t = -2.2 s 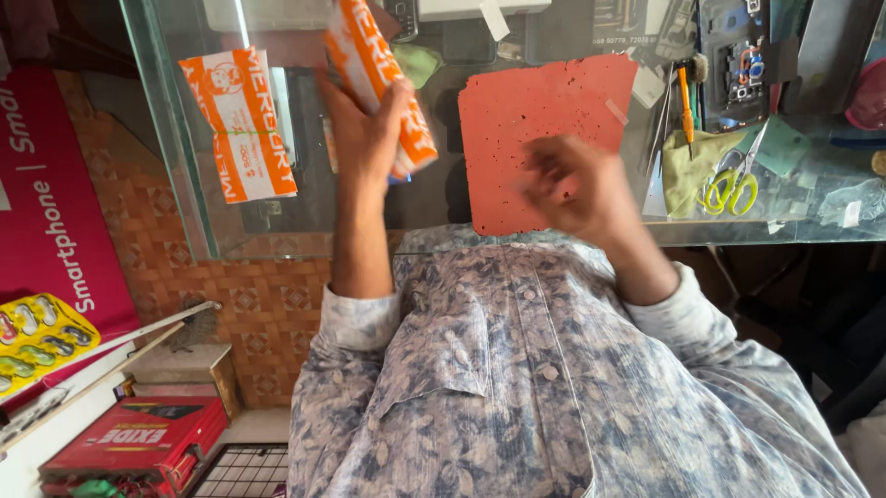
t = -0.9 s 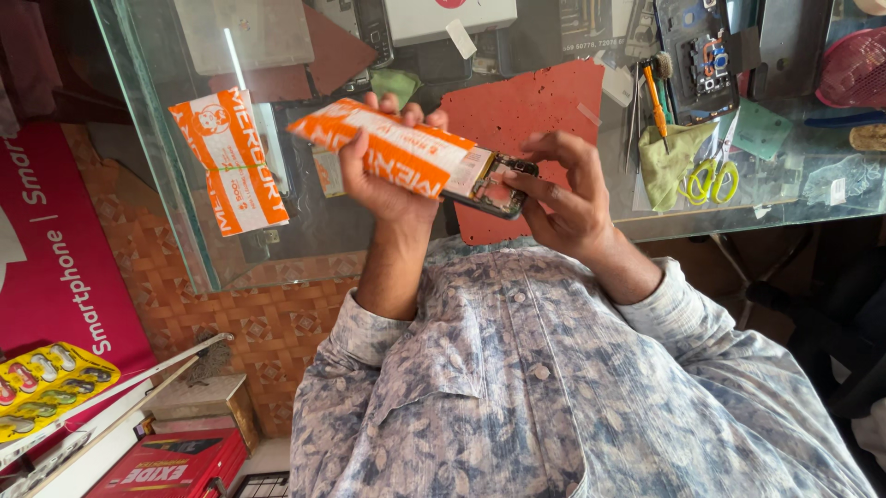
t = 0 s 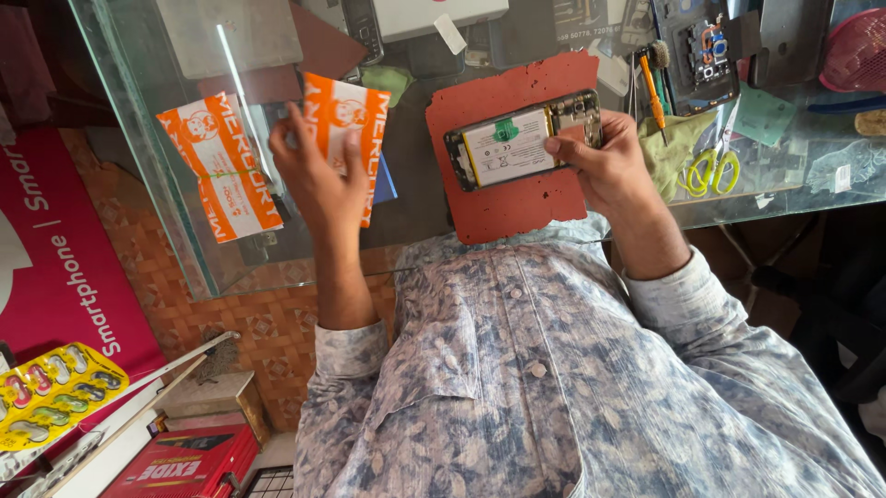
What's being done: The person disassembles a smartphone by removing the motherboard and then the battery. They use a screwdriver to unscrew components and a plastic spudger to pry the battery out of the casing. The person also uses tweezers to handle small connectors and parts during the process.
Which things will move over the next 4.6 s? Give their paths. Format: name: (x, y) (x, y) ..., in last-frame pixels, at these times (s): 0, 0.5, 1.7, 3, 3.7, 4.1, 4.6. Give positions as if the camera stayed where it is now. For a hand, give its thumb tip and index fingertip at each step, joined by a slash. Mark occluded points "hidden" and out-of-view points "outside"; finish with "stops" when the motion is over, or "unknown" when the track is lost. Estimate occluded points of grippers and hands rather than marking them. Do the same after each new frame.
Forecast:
opened smartphone with white battery: (523, 141) (500, 152) (493, 157) (492, 154) (497, 160) stops
phone motherboard with copper patch: (574, 122) (501, 107) (494, 110) (495, 108) (502, 119) (499, 115) (494, 118)
left hand: (350, 126)/(288, 99) (488, 157)/(490, 125) (479, 155)/(487, 127) (479, 147)/(485, 120) (486, 154)/(487, 124) (484, 153)/(485, 123) (478, 157)/(479, 128)
right hand: (550, 145)/(560, 137) (509, 129)/(517, 82) (527, 136)/(535, 106) (517, 115)/(523, 70) (519, 141)/(520, 131) (528, 143)/(533, 131) (520, 143)/(531, 134)

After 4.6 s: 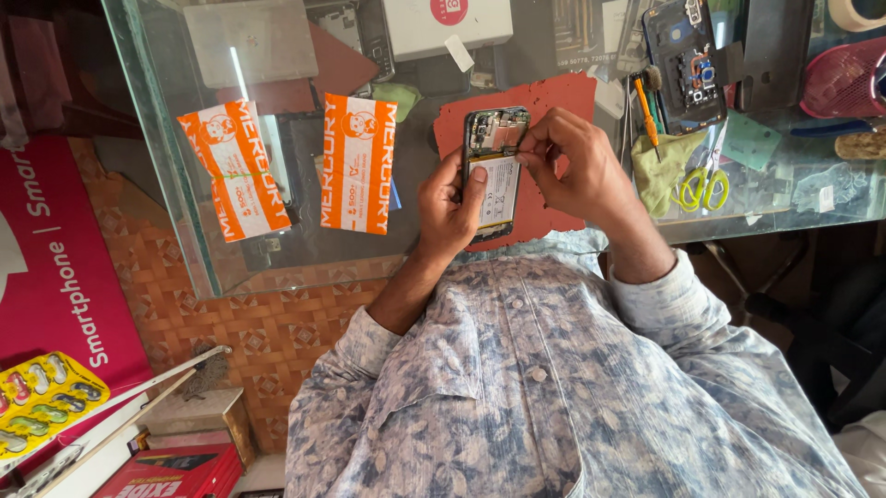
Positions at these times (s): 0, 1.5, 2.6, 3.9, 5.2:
opened smartphone with white battery: (494, 174) (482, 166) (458, 154) (488, 186) (487, 178)
phone motherboard with copper patch: (498, 131) (524, 120) (536, 102) stops
orange precision screwdriver: (647, 116) (647, 116) (647, 116) (589, 171) (546, 209)
left hand: (481, 170)/(483, 143) (458, 149)/(473, 135) (442, 167)/(434, 146) (499, 222)/(472, 158) (500, 209)/(483, 168)
right hand: (522, 157)/(533, 149) (539, 128)/(543, 121) (566, 109)/(566, 87) (572, 184)/(621, 162) (539, 218)/(547, 207)

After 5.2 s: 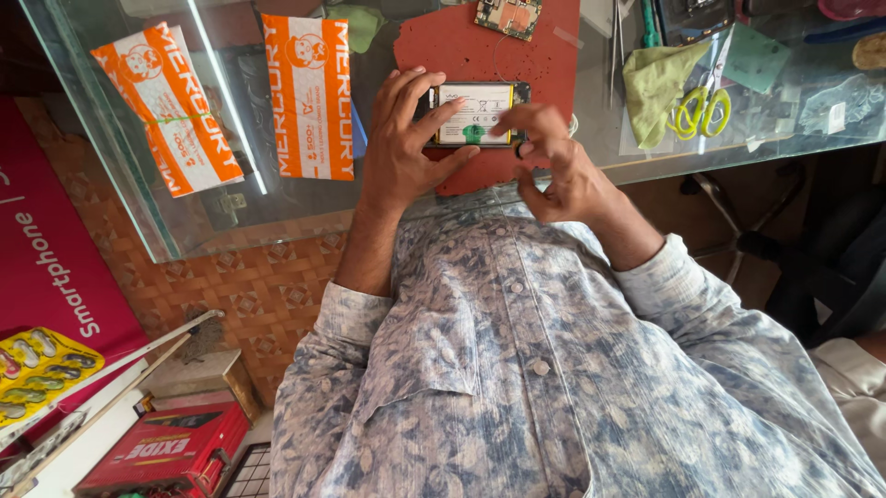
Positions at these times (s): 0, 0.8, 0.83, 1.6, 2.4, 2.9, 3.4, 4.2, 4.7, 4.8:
orange precision screwdriver: (527, 144) (520, 149) (522, 148) (592, 155) (592, 106) (566, 114) (569, 105) (565, 82) (537, 80) (536, 81)
left hand: (480, 151)/(459, 104) (471, 151)/(452, 108) (472, 151)/(453, 108) (506, 161)/(501, 151) (463, 66)/(461, 54) (504, 162)/(495, 120) stops
right hand: (522, 158)/(529, 142) (522, 166)/(530, 146) (514, 169)/(529, 144) (608, 127)/(580, 111) (565, 122)/(640, 79) (547, 128)/(595, 108) (551, 116)/(599, 100) (550, 95)/(596, 75) (519, 82)/(546, 62) (523, 85)/(543, 71)

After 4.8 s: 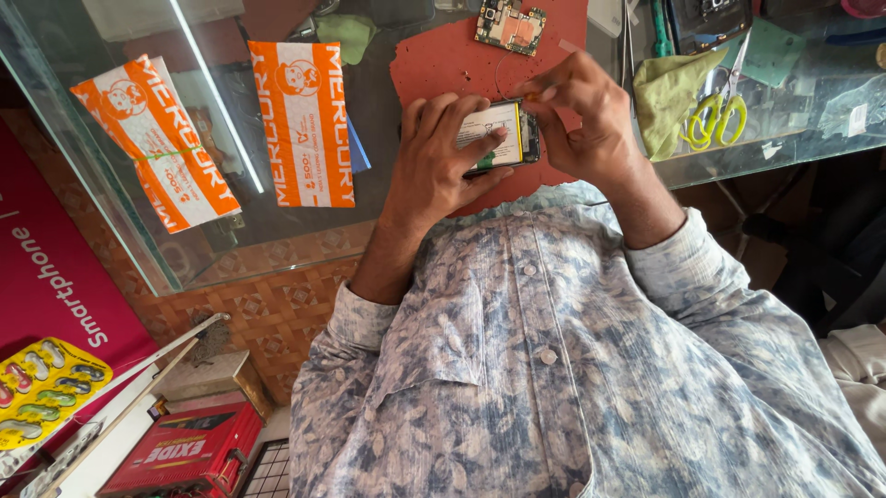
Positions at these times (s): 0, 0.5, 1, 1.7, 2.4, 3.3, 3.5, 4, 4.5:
orange precision screwdriver: (541, 94) (529, 108) (524, 112) (534, 90) (545, 84) (577, 89) (544, 141) (596, 82) (607, 67)
left hand: (511, 174)/(499, 135) (511, 173)/(500, 134) (510, 174)/(499, 135) (507, 177)/(497, 138) (516, 134)/(502, 116) (508, 114)/(508, 104) (501, 125)/(498, 115) (472, 93)/(467, 85) (518, 93)/(518, 89)
right hand: (527, 96)/(550, 86) (528, 104)/(535, 103) (523, 110)/(530, 104) (525, 93)/(549, 74) (518, 91)/(553, 55) (574, 100)/(630, 65) (555, 120)/(576, 84) (572, 96)/(648, 54) (580, 81)/(648, 55)

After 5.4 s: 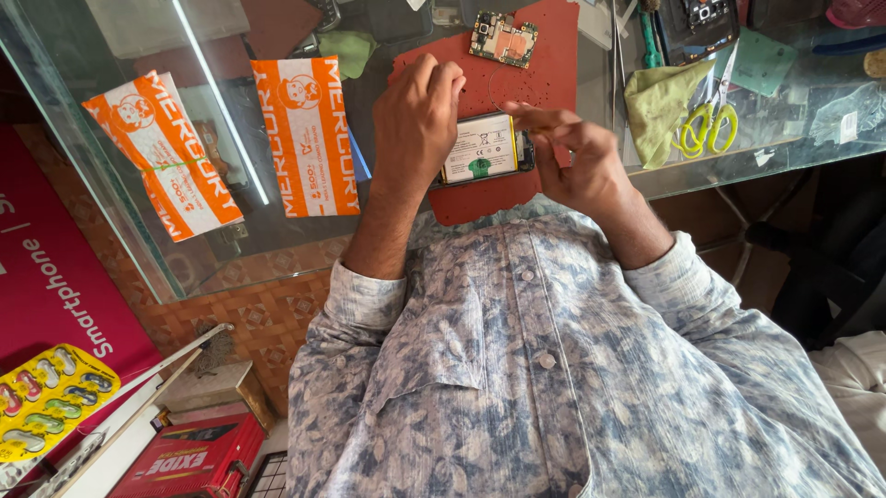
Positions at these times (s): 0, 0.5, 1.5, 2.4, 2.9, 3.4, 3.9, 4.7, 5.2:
orange precision screwdriver: (544, 129) (545, 131) (548, 135) (546, 135) (549, 136) (552, 136) (571, 125) (601, 107) (598, 108)
left hand: (459, 79)/(450, 77) (444, 93)/(444, 80) (525, 178)/(487, 130) (527, 174)/(489, 129) (528, 173)/(490, 126) (524, 172)/(489, 131) (526, 174)/(488, 132) (523, 128)/(513, 133) (510, 123)/(509, 111)
right hand: (534, 136)/(555, 120) (526, 131)/(535, 124) (527, 128)/(533, 122) (527, 132)/(535, 127) (530, 143)/(533, 141) (518, 136)/(545, 121) (538, 129)/(555, 108) (582, 118)/(637, 81) (577, 120)/(639, 85)

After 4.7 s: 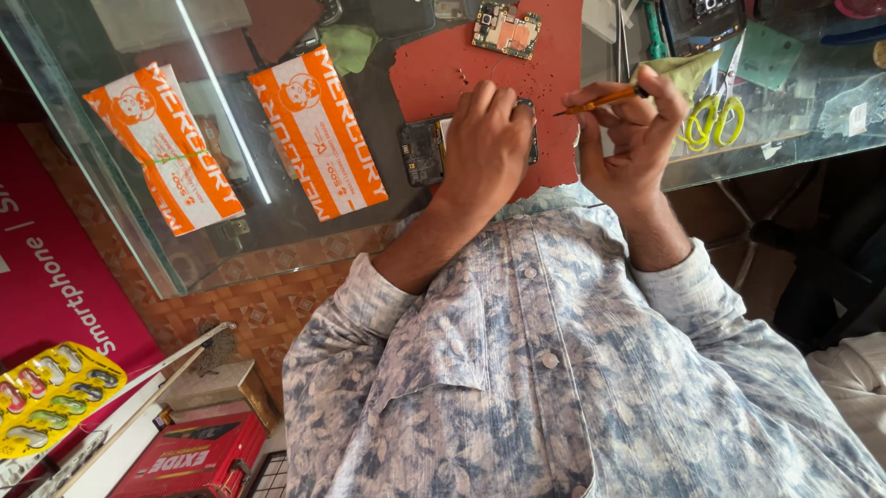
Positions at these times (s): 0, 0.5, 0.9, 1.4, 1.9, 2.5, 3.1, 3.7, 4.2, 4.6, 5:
orange precision screwdriver: (605, 100) (602, 101) (581, 111) (571, 113) (566, 114) (559, 114) (549, 115) (564, 110) (621, 89) (624, 89) (616, 83)
left hand: (526, 123)/(516, 128) (512, 118)/(512, 106) (491, 106)/(482, 108) (443, 93)/(433, 98) (444, 96)/(443, 87) (470, 113)/(463, 101) (528, 169)/(522, 134) (531, 166)/(523, 134) (533, 127)/(531, 116) (527, 126)/(524, 113) (527, 127)/(521, 117)
right hand: (585, 112)/(642, 73) (581, 114)/(644, 76) (564, 125)/(616, 96) (557, 129)/(599, 103) (537, 133)/(545, 131) (539, 119)/(552, 96) (548, 117)/(569, 90) (543, 121)/(577, 80) (598, 102)/(660, 48) (600, 103)/(671, 48) (591, 99)/(659, 43)

